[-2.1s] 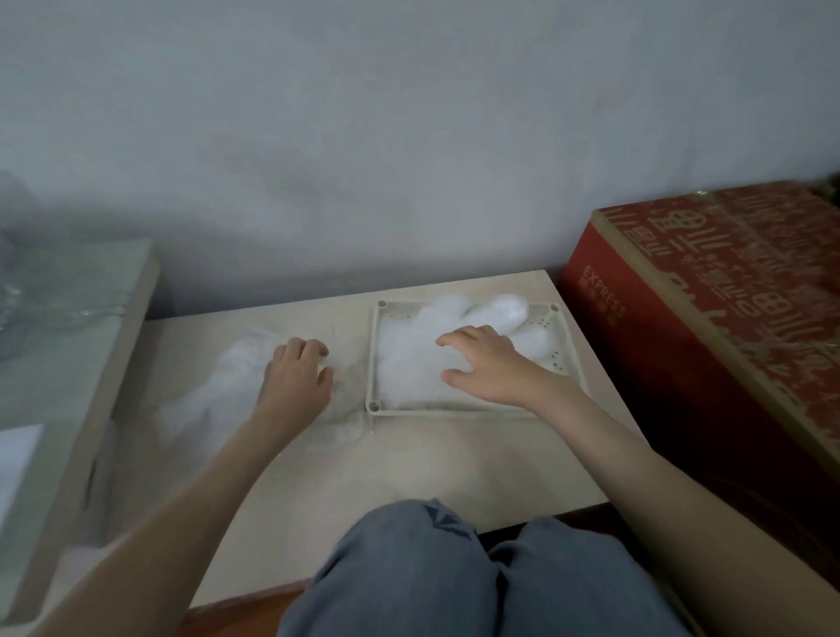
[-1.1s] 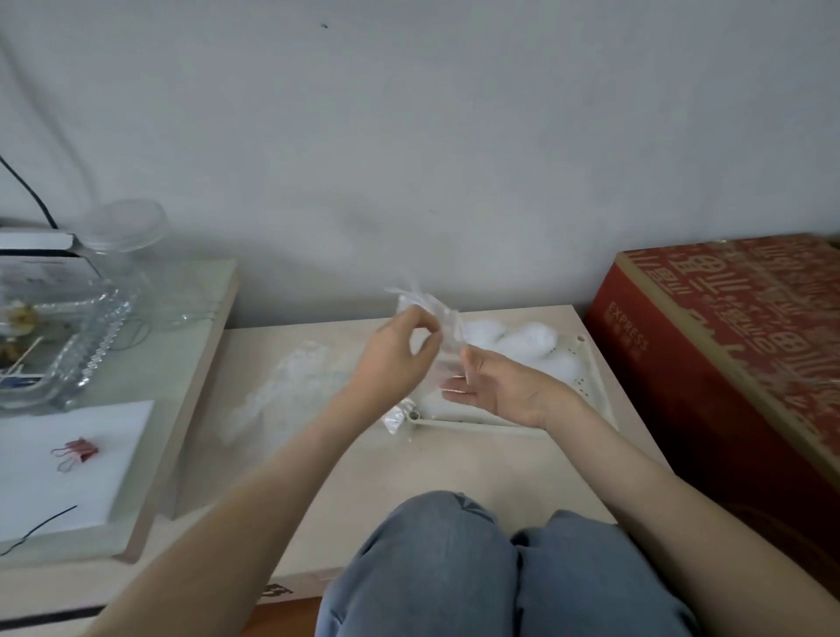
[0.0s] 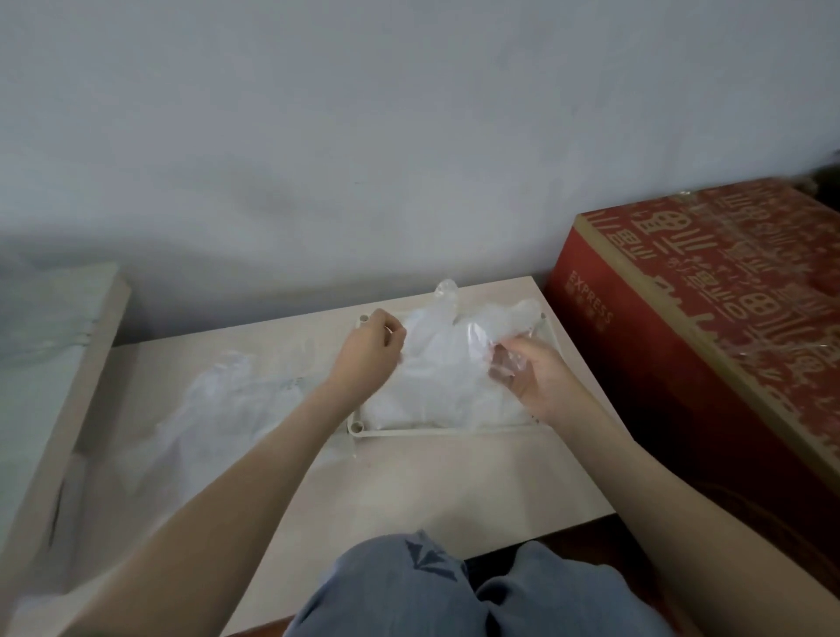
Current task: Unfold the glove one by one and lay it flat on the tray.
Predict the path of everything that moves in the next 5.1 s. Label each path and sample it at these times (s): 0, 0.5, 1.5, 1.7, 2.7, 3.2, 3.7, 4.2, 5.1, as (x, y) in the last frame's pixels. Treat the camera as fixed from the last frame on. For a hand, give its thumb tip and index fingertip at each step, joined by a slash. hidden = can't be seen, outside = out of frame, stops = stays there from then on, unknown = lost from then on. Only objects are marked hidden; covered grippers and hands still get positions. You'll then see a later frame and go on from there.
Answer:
clear plastic glove: (449, 357) (443, 368) (447, 349) (449, 344) (447, 366) (453, 369) (447, 364) (456, 366) (435, 370)
left hand: (398, 328)/(397, 334) (369, 354)/(373, 329) (449, 298)/(467, 265) (427, 295)/(442, 265) (406, 330)/(431, 311) (442, 357)/(441, 346) (441, 378)/(432, 333) (435, 385)/(451, 344) (444, 373)/(438, 343)
right hand: (497, 340)/(496, 336) (491, 351)/(487, 344) (474, 353)/(470, 322) (495, 356)/(484, 315) (492, 332)/(480, 317) (484, 335)/(477, 317) (469, 373)/(446, 345) (504, 397)/(485, 392) (456, 372)/(476, 337)

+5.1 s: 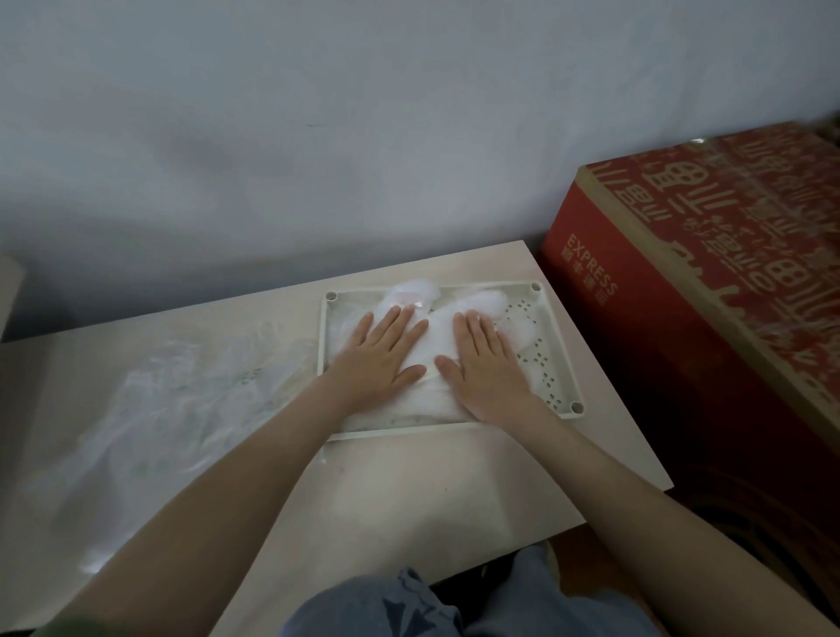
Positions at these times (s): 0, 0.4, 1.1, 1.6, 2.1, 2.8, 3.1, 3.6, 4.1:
clear plastic glove: hidden hidden (158, 412) (143, 414) (359, 363) (417, 396) (422, 380) (421, 361) (422, 361)
left hand: (427, 360)/(419, 322) (427, 362)/(419, 319) (252, 433)/(218, 393) (157, 413)/(159, 422) (356, 366)/(358, 355) (360, 328)/(358, 343) (351, 339)/(353, 349) (352, 340)/(357, 316) (384, 303)/(385, 308)
right hand: (440, 356)/(462, 314) (473, 346)/(498, 310) (442, 355)/(439, 311) (415, 370)/(420, 341) (393, 274)/(330, 320) (447, 333)/(452, 350) (462, 345)/(475, 351) (455, 315)/(474, 304) (446, 315)/(467, 304)

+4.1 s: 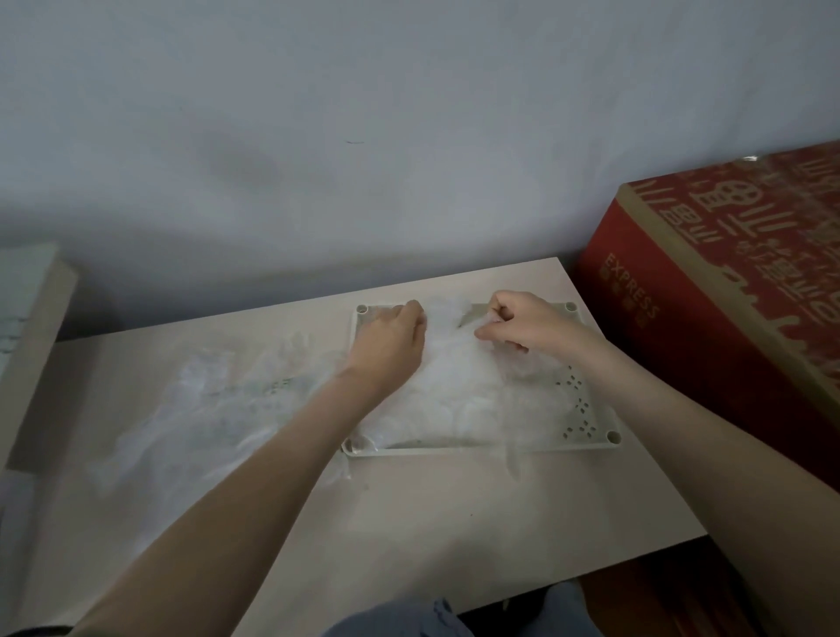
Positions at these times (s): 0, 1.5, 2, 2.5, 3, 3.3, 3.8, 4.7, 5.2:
clear plastic glove: hidden hidden hidden hidden hidden hidden (201, 423) (228, 386) (434, 369)
left hand: (414, 318)/(415, 324) (429, 311)/(412, 299) (438, 359)/(440, 356) (459, 378)/(440, 341) (461, 378)/(452, 319) (463, 366)/(454, 323) (352, 361)/(350, 335) (227, 358)/(244, 358) (423, 390)/(465, 371)
right hand: (477, 333)/(499, 323) (523, 429)/(516, 425) (498, 368)/(483, 366) (460, 374)/(480, 334) (493, 366)/(511, 325) (488, 361)/(511, 331) (478, 371)/(475, 337) (316, 392)/(324, 410) (455, 332)/(431, 323)

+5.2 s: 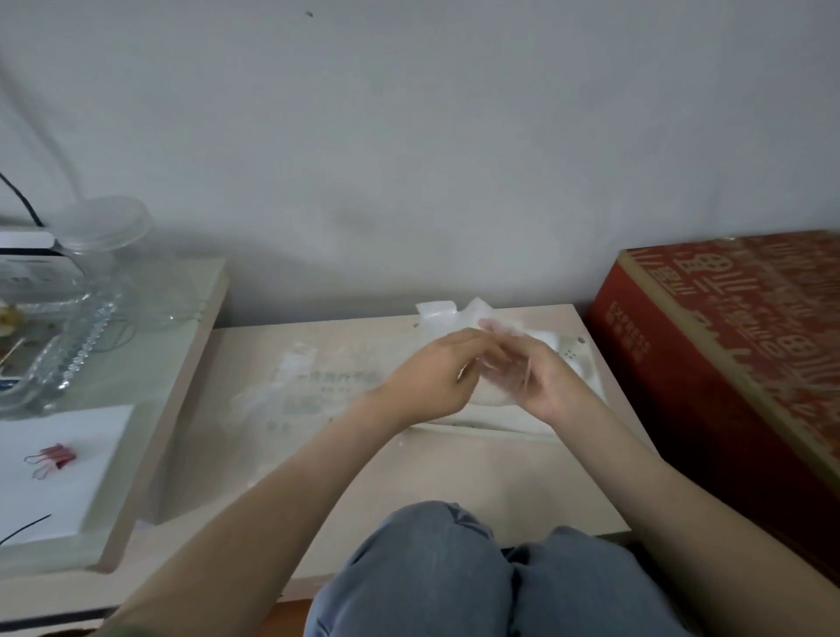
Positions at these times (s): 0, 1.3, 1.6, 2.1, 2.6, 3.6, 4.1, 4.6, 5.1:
clear plastic glove: (479, 348) (493, 375) (488, 377) (477, 380) (490, 382) (483, 380) (487, 374) stops
left hand: (471, 361)/(499, 353) (471, 332)/(471, 347) (460, 331)/(454, 342) (466, 334)/(461, 347) (469, 334)/(464, 336) (485, 326)/(474, 313) (476, 363)/(476, 351) (477, 379)/(483, 351) (486, 369)/(481, 353)
right hand: (493, 331)/(476, 325) (537, 338)/(531, 330) (529, 352)/(529, 335) (492, 383)/(503, 347) (534, 357)/(535, 363) (491, 382)/(479, 376) (481, 376)/(484, 347) (511, 372)/(526, 346) (537, 362)/(550, 349)

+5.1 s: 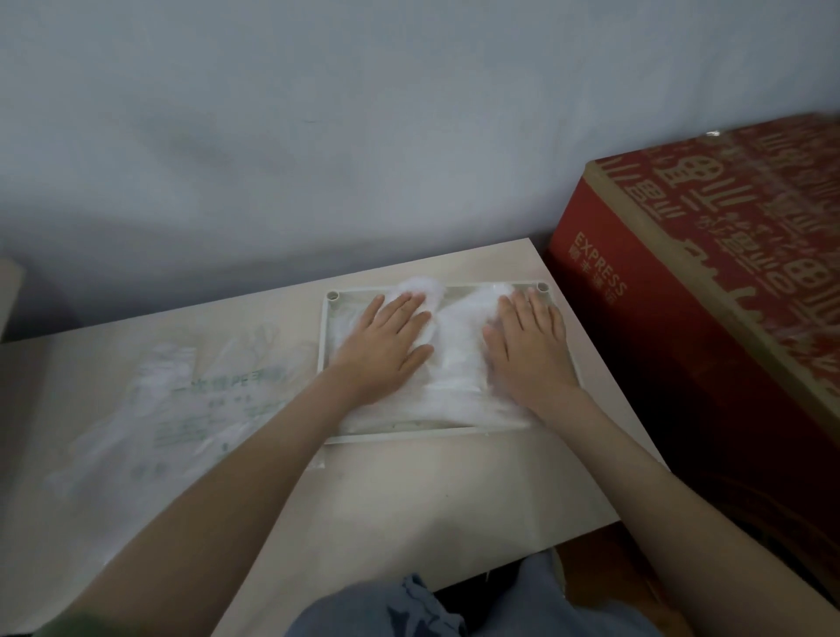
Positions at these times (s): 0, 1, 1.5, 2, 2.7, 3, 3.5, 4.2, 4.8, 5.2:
clear plastic glove: hidden (161, 441) (328, 338) (410, 345) (450, 361) (440, 356) (432, 358) (427, 357) (423, 357) (430, 341)
left hand: (427, 345)/(421, 320) (192, 455)/(189, 459) (352, 408)/(353, 403) (369, 335)/(330, 277) (406, 323)/(407, 340) (399, 296)/(388, 332) (389, 297)/(371, 312) (395, 288)/(393, 294) (393, 279)/(390, 295) (398, 273)/(392, 294)
right hand: (491, 328)/(506, 303) (377, 398)/(370, 376) (341, 313)/(297, 350) (464, 334)/(445, 316) (496, 305)/(490, 292) (497, 321)/(499, 302) (486, 313)/(491, 327) (445, 370)/(456, 304) (464, 372)/(478, 295) (462, 353)/(472, 284)

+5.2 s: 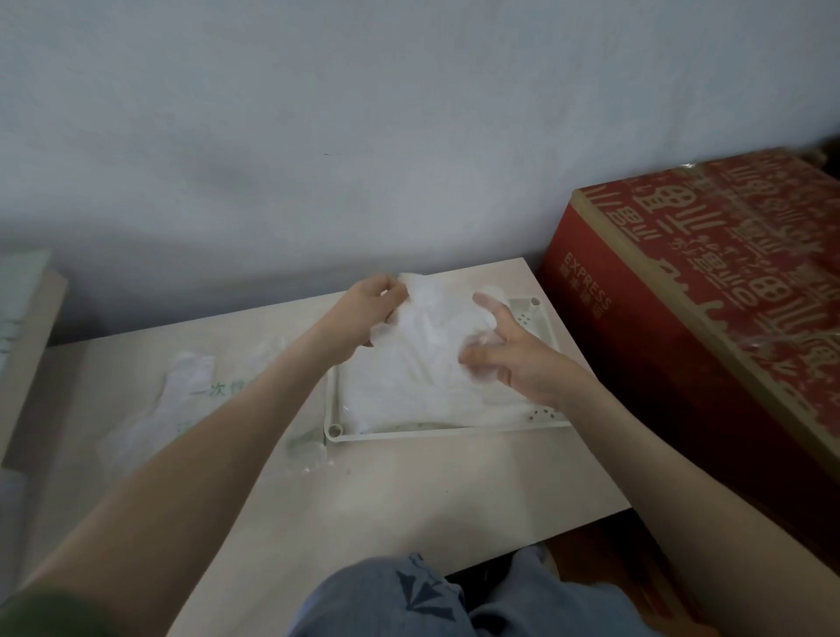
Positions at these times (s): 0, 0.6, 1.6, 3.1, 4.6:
clear plastic glove: (430, 348) (436, 363) (420, 371) (428, 362) (449, 364)
left hand: (402, 287)/(398, 305) (402, 309)/(395, 322) (424, 311)/(416, 320) (427, 371)/(412, 319) (431, 374)/(410, 321)
right hand: (460, 359)/(469, 298) (512, 376)/(493, 340) (433, 324)/(427, 310) (447, 326)/(439, 297) (478, 356)/(491, 367)

